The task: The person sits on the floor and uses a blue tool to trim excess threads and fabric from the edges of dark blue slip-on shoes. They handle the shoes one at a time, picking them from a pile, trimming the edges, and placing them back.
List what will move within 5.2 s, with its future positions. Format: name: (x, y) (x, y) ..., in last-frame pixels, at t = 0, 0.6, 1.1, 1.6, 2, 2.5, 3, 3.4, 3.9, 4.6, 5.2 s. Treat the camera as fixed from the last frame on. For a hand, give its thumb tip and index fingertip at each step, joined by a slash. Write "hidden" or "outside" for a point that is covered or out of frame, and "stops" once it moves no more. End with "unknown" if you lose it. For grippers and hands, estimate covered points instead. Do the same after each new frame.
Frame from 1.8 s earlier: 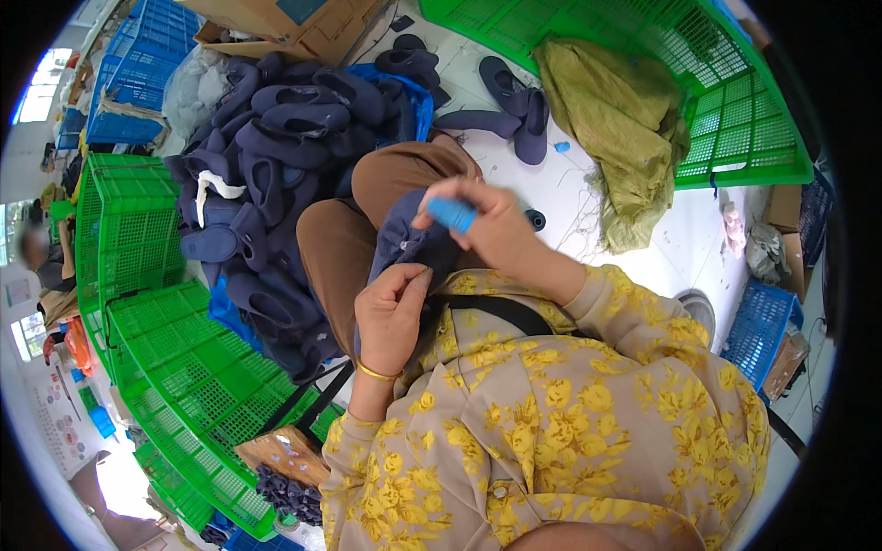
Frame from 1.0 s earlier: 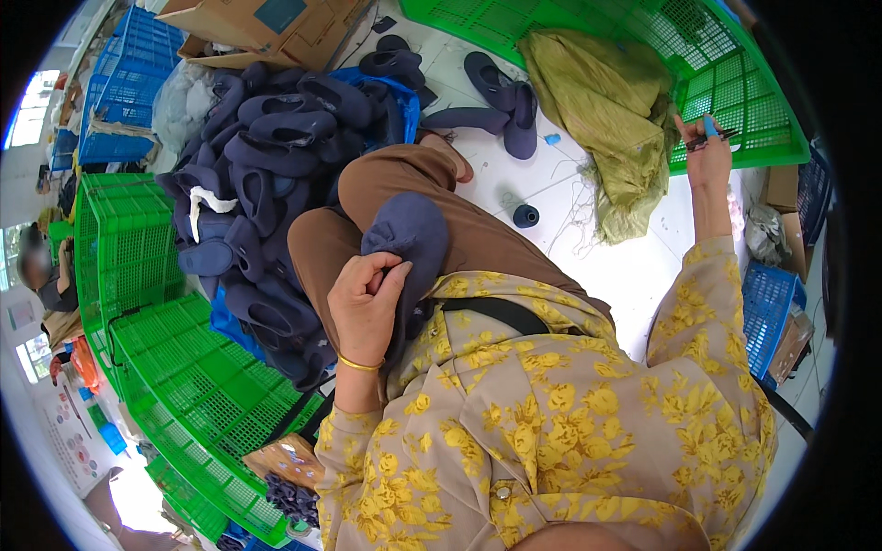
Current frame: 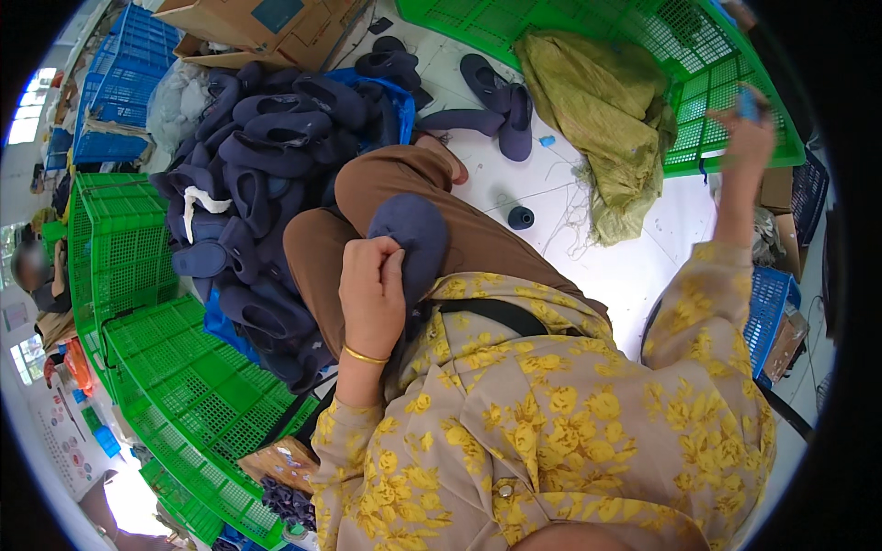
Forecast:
navy slip-on shoe with bow: (407, 251) (404, 248) (402, 248) (395, 262) (132, 453) hidden hidden hidden hidden hidden hidden
black thread snips: (755, 107) (454, 215) (453, 219) (492, 207) (531, 167) (488, 172) hidden hidden hidden hidden hidden
navy slip-on shoe: hidden hidden hidden hidden hidden hidden (378, 333) (364, 311) hidden hidden hidden
navy slip-on shoe: hidden hidden hidden hidden hidden (377, 346) (377, 346) (366, 332) (302, 268) (337, 267) (337, 267)
navy slip-on shoe: hidden hidden hidden hidden hidden hidden (358, 408) (358, 408) (358, 408) (378, 403) (377, 372)
left hand: (396, 256)/(393, 253) (390, 257)/(391, 260) (393, 259)/(393, 259) (396, 333)/(384, 324) (157, 484)/(152, 473) (345, 327)/(349, 329) (369, 334)/(377, 341) (352, 322)/(358, 323) (381, 356)/(382, 356) (399, 395)/(405, 395) (384, 384)/(391, 381)
right hand: (735, 104)/(736, 88) (447, 264)/(438, 248) (444, 262)/(441, 252) (481, 218)/(496, 213) (490, 180)/(501, 180) (455, 192)/(462, 184) (467, 182)/(470, 177) (464, 181)/(467, 178) (473, 165)/(478, 160) (488, 138)/(498, 134) (487, 141)/(493, 136)

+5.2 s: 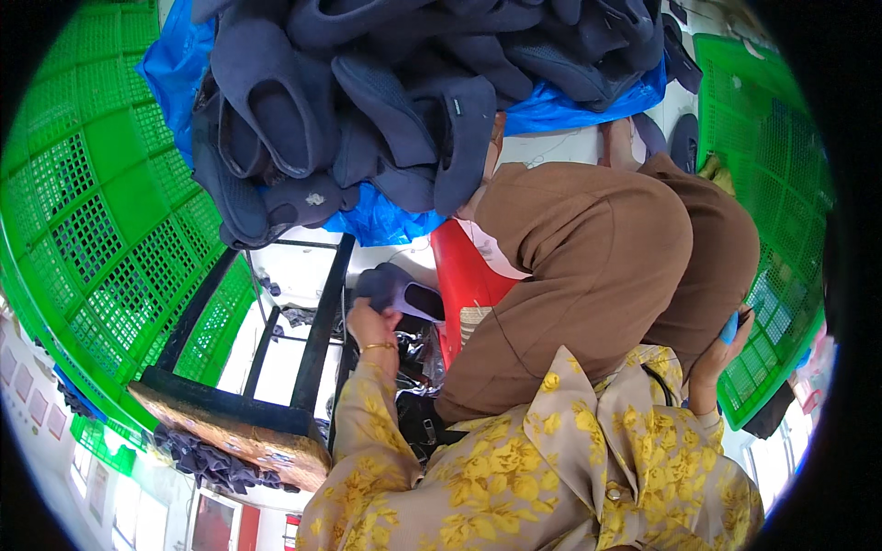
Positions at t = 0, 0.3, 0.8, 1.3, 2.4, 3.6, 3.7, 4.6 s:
navy slip-on shoe: (464, 141) (464, 141) (464, 141) (464, 141) (464, 141) (464, 141) (465, 132) (428, 219)
navy slip-on shoe: (379, 287) (361, 190) stops
navy slip-on shoe: (418, 299) (418, 299) (394, 290) (371, 298) (345, 232) stops
left hand: (363, 294)/(373, 294) (337, 246)/(357, 238) (394, 304)/(391, 299) (392, 323)/(383, 330) (358, 272)/(340, 271) (442, 189)/(425, 172) (457, 161)/(436, 142) (396, 127)/(372, 137)
right hand: (735, 316)/(733, 306) (731, 319)/(729, 308) (733, 321)/(728, 315) (729, 314)/(727, 310) (720, 303)/(718, 300) (718, 306)/(716, 307) (718, 310)/(716, 310) (718, 317)/(716, 317)

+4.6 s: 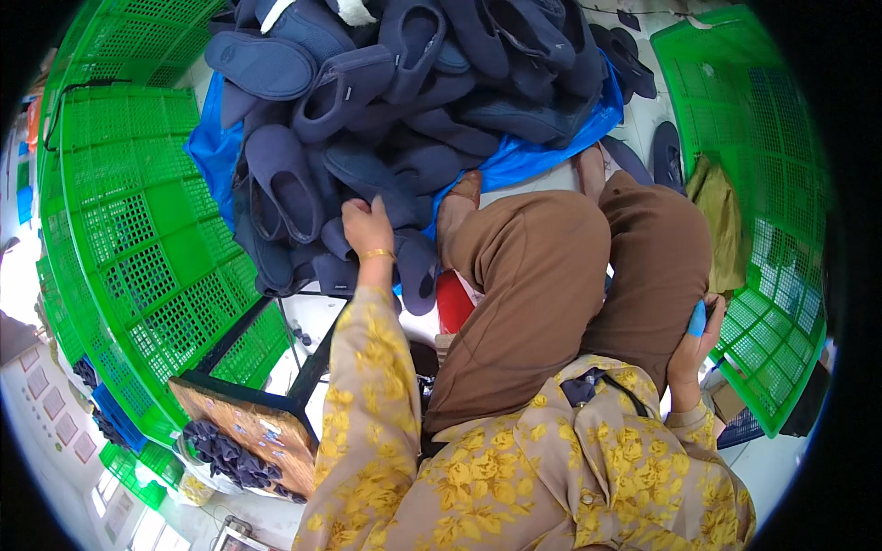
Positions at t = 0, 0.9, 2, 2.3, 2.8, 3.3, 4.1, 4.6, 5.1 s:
navy slip-on shoe: (338, 275) (338, 275) (338, 275) (338, 275) (338, 275) (338, 275) (338, 275) (338, 275) (381, 252)
navy slip-on shoe: (372, 182) (358, 204) stops
navy slip-on shoe: (284, 182) (284, 182) (284, 182) (284, 182) (284, 182) (284, 182) (330, 189) (320, 261) hidden
left hand: (381, 197)/(365, 207) (450, 296)/(437, 300) (379, 234)/(374, 248) (375, 217)/(382, 215) (402, 308)/(369, 291) (285, 220)/(265, 224) (323, 211)/(298, 207) (297, 280)/(281, 273) (393, 283)/(378, 274)

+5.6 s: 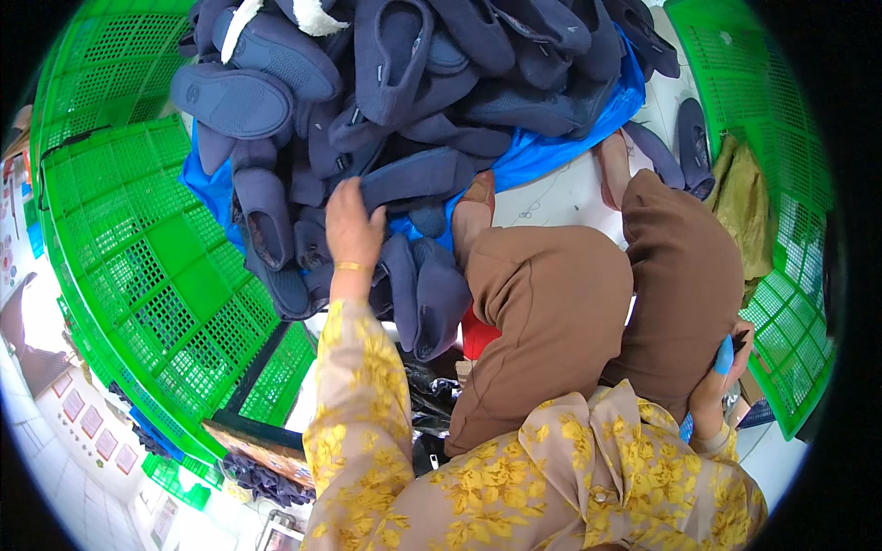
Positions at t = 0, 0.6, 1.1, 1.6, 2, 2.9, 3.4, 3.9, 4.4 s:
navy slip-on shoe: (368, 216) (368, 216) (368, 216) (368, 216) (368, 216) (368, 216) (369, 201) (397, 209) (411, 240)
navy slip-on shoe: (407, 179) (385, 200) (398, 188) (435, 193) (415, 271) (380, 295) (380, 295) hidden hidden
navy slip-on shoe: (435, 175) (435, 175) (435, 175) (450, 166) (402, 212) (416, 196) (416, 196) hidden hidden
left hand: (381, 208)/(358, 179) (374, 214)/(354, 204) (368, 206)/(367, 185) (412, 202)/(402, 162) (375, 255)/(352, 223) (362, 193)/(351, 202) (361, 224)/(357, 220) (410, 192)/(423, 170) (413, 210)/(415, 200)

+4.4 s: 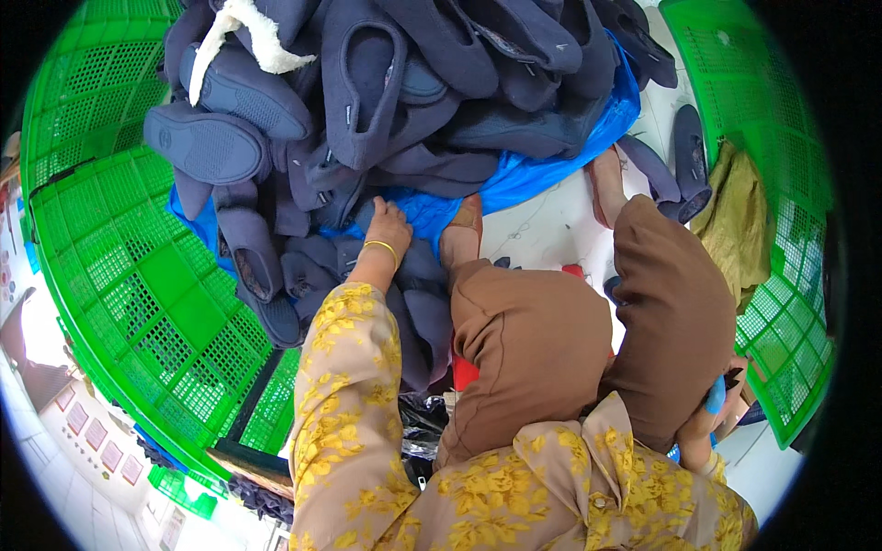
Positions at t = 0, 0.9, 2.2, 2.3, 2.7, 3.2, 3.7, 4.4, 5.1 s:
navy slip-on shoe: (441, 168) (449, 232) (530, 205) (530, 205) (530, 205) hidden hidden hidden hidden
navy slip-on shoe: hidden (444, 168) (475, 177) (495, 232) (480, 208) (433, 172) (416, 311) (418, 306) (407, 303)
left hand: (400, 234)/(403, 223) (426, 245)/(441, 227) (447, 220)/(450, 198) (459, 252)/(471, 230) (482, 209)/(487, 197) (441, 239)/(411, 215) (411, 318)/(386, 313) (429, 329)/(398, 330) (282, 293)/(276, 288)
right hand: (719, 373)/(715, 366) (715, 368)/(714, 364) (721, 373)/(717, 373) (720, 372)/(717, 372) (722, 373)/(718, 371) (718, 361)/(716, 360) (720, 346)/(719, 344) (727, 333)/(724, 327) (727, 328)/(725, 325)

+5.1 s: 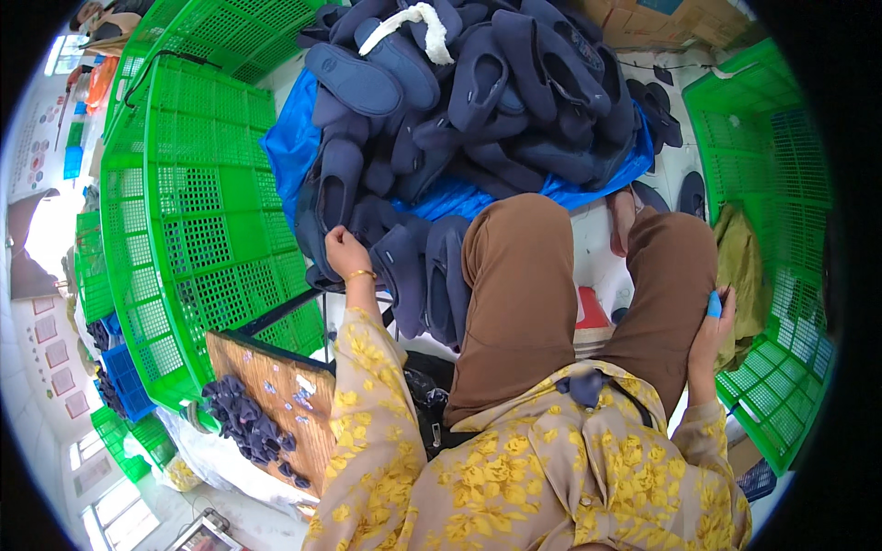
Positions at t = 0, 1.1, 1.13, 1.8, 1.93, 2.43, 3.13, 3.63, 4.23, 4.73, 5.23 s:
black thread snips: hidden hidden hidden hidden hidden (674, 382) (681, 399) (667, 394) (686, 398) (673, 413) (667, 429)
navy slip-on shoe: (339, 185) (538, 210) (563, 234) (613, 307) stops
navy fabric bow: (583, 387) (583, 387) (583, 387) (583, 387) (583, 387) (599, 396) (625, 414) (628, 402) (625, 413) (606, 455) (604, 466)
left hand: (344, 234)/(339, 230) (472, 273)/(471, 262) (493, 295)/(497, 285) (559, 353)/(577, 337) (583, 384)/(588, 372) (584, 411)/(588, 399) (618, 418)/(625, 396) (628, 410)/(632, 387) (608, 418)/(615, 396) (584, 450)/(602, 451) (573, 459)/(594, 466)
right hand: (716, 294)/(714, 294) (691, 280)/(693, 284) (694, 284)/(696, 287) unknown

